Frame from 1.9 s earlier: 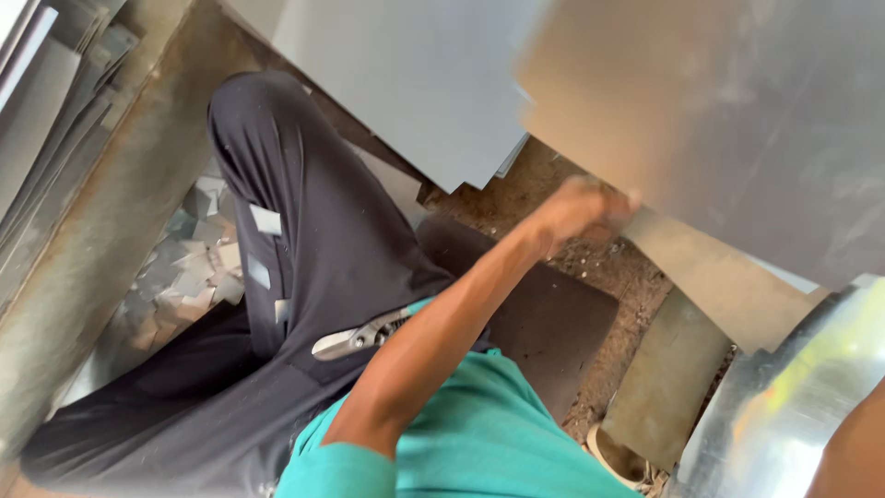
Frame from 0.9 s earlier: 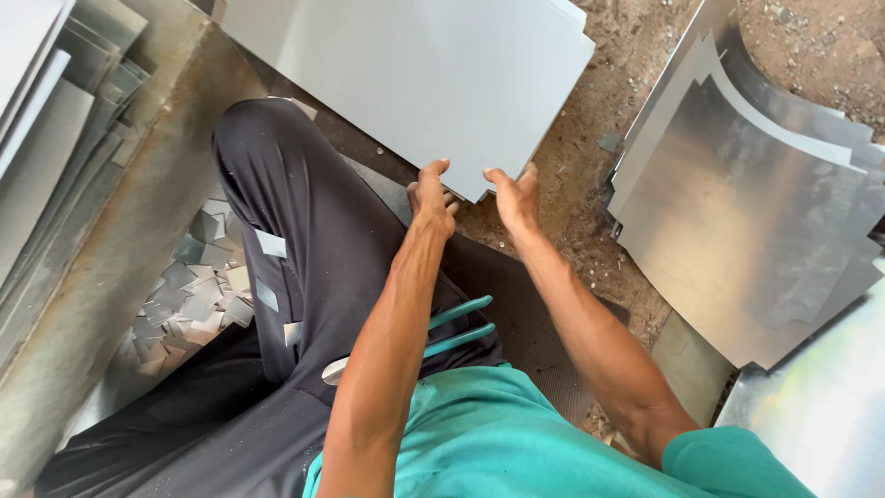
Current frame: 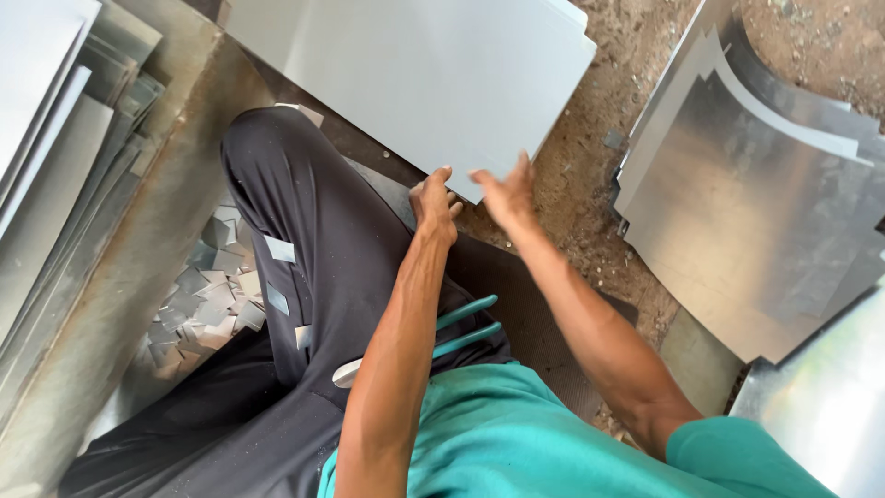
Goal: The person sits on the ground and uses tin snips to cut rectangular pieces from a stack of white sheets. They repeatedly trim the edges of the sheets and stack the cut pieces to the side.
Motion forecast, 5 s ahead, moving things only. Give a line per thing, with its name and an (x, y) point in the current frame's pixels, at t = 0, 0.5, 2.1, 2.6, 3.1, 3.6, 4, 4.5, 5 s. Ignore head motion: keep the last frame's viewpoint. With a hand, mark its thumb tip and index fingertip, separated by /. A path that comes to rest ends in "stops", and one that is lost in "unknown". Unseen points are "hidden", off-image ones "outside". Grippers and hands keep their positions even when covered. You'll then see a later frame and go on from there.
white notched metal sheet: (426, 72) (424, 75) (681, 262) stops
shiny notched metal sheet: hidden hidden (438, 79) (510, 71) (616, 107) (616, 107) (616, 107) (616, 107) (514, 70)
left hand: (450, 152)/(446, 162) (441, 147)/(442, 170) (571, 229)/(574, 231) (460, 171)/(466, 167) unknown
right hand: (451, 158)/(528, 131) (453, 168)/(526, 137) (688, 175)/(684, 166) (619, 47)/(636, 46) (732, 154)/(742, 133) (330, 133)/(321, 109) (254, 133)/(251, 97) (379, 112)/(389, 70) (584, 103)/(604, 109)

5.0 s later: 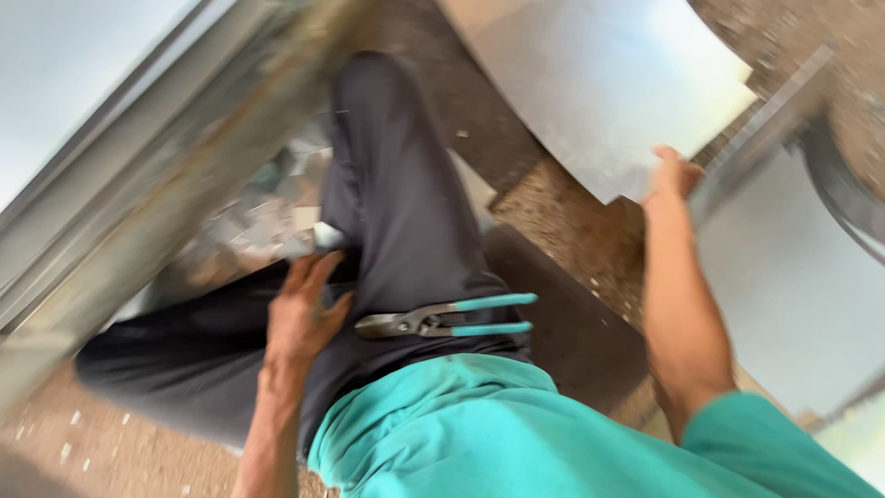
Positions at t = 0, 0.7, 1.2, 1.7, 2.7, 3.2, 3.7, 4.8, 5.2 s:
tin snips with teal handles: (436, 321) (436, 321) (436, 321) (436, 321) (424, 303) (366, 320) (308, 370) (364, 329) (370, 317)
shiny notched metal sheet: (608, 83) (820, 182) (472, 376) (472, 376) (472, 376) (472, 376) (472, 376) (472, 376) hidden
left hand: (348, 292)/(338, 254) (356, 244)/(338, 221) outside unknown
right hand: (658, 136)/(673, 148) outside (492, 228)/(488, 219) (404, 269)/(402, 259) (469, 336)/(463, 311) (379, 353)/(413, 335) (2, 93)/outside (398, 377)/(400, 374) (367, 297)/(362, 279)

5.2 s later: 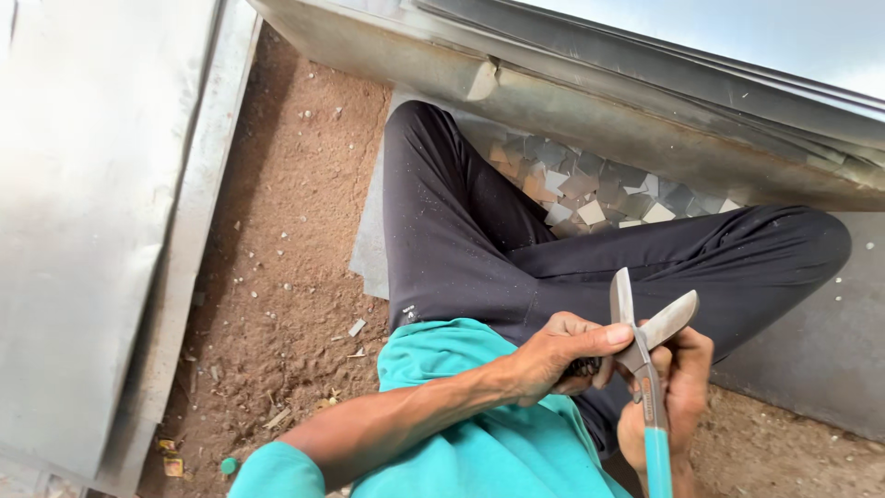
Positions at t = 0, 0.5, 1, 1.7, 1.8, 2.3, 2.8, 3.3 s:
tin snips with teal handles: (644, 371) (637, 325) (622, 281) (711, 259) (718, 274) (598, 325) (590, 319) (598, 319)
rectangular metal sheet: (761, 30) (761, 30) (761, 30) outside outside (611, 91) (608, 135) (590, 119)
left hand: (616, 327)/(604, 375) (605, 281)/(612, 334) outside (490, 30)/(464, 35) (498, 50)/(498, 56) (523, 195)/(529, 194) (523, 210)/(528, 207) (523, 140)/(516, 180)
right hand: (657, 358)/(650, 338) (647, 344)/(616, 308) (597, 344)/(587, 318) (638, 307)/(641, 304) (641, 319)/(647, 308) (597, 400)/(569, 343) (578, 373)/(560, 327) (591, 365)/(581, 356)

